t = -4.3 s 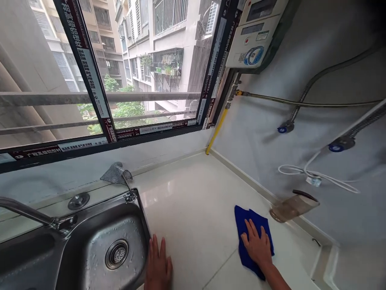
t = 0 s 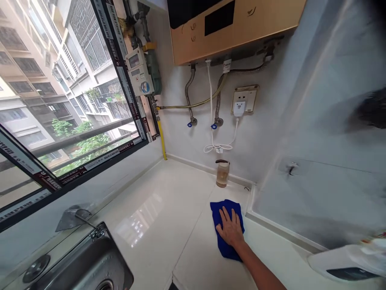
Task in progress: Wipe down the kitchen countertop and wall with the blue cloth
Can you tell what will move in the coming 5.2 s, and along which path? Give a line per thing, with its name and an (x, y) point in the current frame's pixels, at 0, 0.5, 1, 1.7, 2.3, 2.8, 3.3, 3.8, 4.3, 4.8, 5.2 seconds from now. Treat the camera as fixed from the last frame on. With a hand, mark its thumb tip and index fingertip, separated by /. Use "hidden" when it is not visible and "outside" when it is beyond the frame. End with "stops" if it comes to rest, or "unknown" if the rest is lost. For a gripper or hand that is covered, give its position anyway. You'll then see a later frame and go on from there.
blue cloth: (227, 226) (225, 213) (173, 215) (151, 269) (235, 260) outside (251, 258) (177, 250) outside outside outside
right hand: (220, 224)/(221, 210) (215, 211)/(220, 200) (164, 220)/(165, 204) (143, 285)/(140, 258) (230, 264)/(227, 242) outside (241, 256)/(243, 238) (172, 256)/(169, 237) outside outside outside/(274, 274)

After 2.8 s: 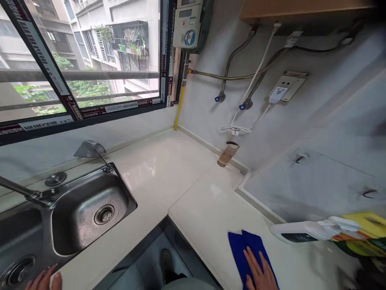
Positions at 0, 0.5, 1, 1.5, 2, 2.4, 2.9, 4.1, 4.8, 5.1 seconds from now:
blue cloth: (252, 259) (230, 214) (174, 196) (188, 232) (249, 272) (249, 235) (192, 192) (146, 223) (160, 214) (132, 239)
right hand: (248, 278)/(246, 255) (223, 211)/(228, 201) (169, 199)/(169, 186) (189, 240)/(180, 222) outside/(242, 271) (242, 244)/(243, 225) (186, 192)/(188, 181) (148, 235)/(136, 225) (157, 227)/(152, 214) (129, 256)/(120, 241)

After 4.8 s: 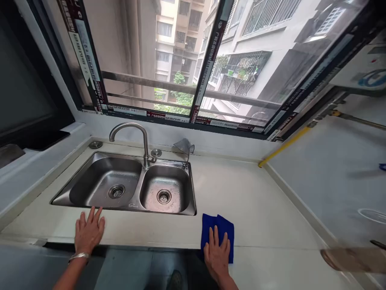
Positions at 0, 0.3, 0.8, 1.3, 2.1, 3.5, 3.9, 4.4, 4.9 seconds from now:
blue cloth: (217, 236) (186, 233) (126, 231) (137, 227) (217, 225) (194, 171) (197, 182) (199, 207) (187, 232)
right hand: (208, 244)/(211, 229) (176, 243)/(179, 226) (116, 254)/(115, 230) (133, 240)/(130, 221) (210, 228)/(212, 213) (188, 171)/(188, 164) (190, 183)/(189, 177) (195, 207)/(192, 200) (179, 235)/(182, 221)

